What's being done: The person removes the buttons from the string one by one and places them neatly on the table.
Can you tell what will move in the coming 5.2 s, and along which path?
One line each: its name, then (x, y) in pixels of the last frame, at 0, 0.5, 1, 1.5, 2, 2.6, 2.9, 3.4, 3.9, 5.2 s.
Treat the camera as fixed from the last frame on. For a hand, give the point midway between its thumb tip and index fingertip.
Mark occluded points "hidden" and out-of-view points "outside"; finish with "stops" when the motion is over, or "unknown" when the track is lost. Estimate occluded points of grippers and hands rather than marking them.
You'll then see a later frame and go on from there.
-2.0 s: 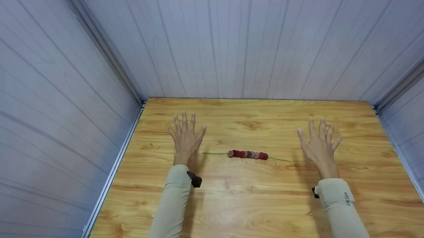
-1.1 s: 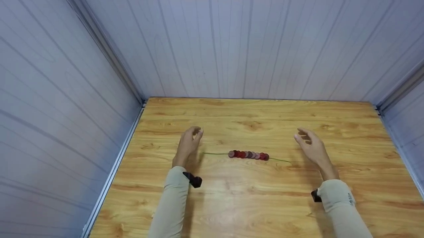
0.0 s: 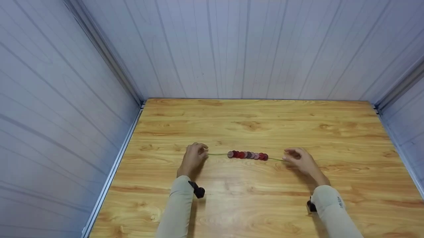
left hand: (206, 149) (205, 152) (204, 153) (202, 151) (198, 148) (197, 149) (197, 150) stops
right hand: (283, 153) (282, 159) (283, 159) (286, 155) (287, 153) (286, 155) (283, 155) (281, 157) (279, 158) (271, 149)

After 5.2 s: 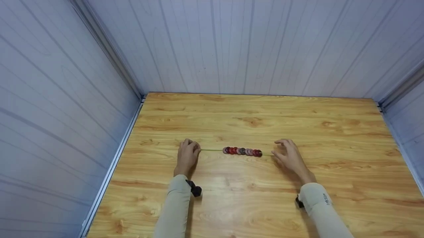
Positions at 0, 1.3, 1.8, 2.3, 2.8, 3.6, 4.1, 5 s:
dark maroon button: (259, 153) (259, 153) (259, 153) (259, 153) (259, 152) (268, 151) (273, 149) (278, 149)
right hand: (272, 145) (258, 151) (256, 152) (255, 152) (256, 152) (266, 150) (270, 148) (276, 149)

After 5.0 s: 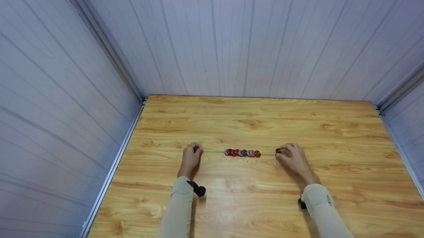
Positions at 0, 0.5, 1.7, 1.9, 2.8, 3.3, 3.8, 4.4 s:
dark maroon button: (278, 151) (282, 151) (292, 152) (294, 151) (298, 143) stops
right hand: (276, 151) (280, 150) (290, 151) (292, 150) (295, 142) (295, 139) stops

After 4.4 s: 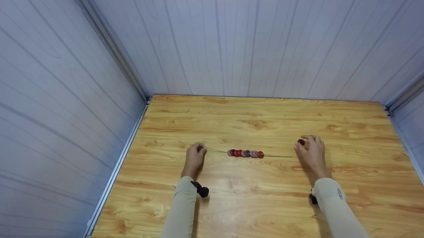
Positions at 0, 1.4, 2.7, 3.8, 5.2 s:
red button: (260, 155) (260, 155) (261, 154) (268, 154) (280, 153)
right hand: (296, 139) (271, 145) (257, 153) (265, 153) (277, 153)

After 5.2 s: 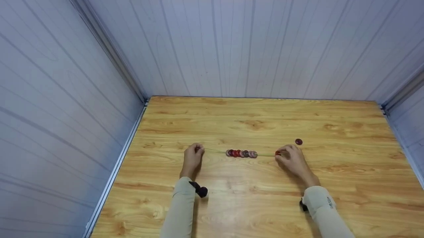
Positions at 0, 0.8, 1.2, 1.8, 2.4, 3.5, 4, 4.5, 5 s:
red button: (278, 153) (285, 153) (289, 153) (294, 153) (291, 145) stops
right hand: (275, 152) (282, 153) (286, 152) (292, 152) (288, 144) (288, 139) (289, 139) (277, 142) (257, 150)

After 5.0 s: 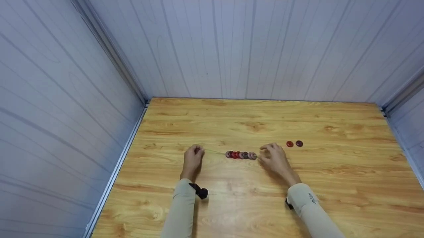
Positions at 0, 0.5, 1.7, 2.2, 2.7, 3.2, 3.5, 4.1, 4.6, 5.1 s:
pale pink button: (254, 156) (255, 155) (255, 155) (256, 155) (259, 155) (263, 155) (265, 155) (270, 155) (275, 155) (278, 155)
right hand: (257, 151) (251, 154) (251, 154) (253, 154) (255, 154) (259, 154) (262, 155) (266, 154) (272, 155) (275, 156)

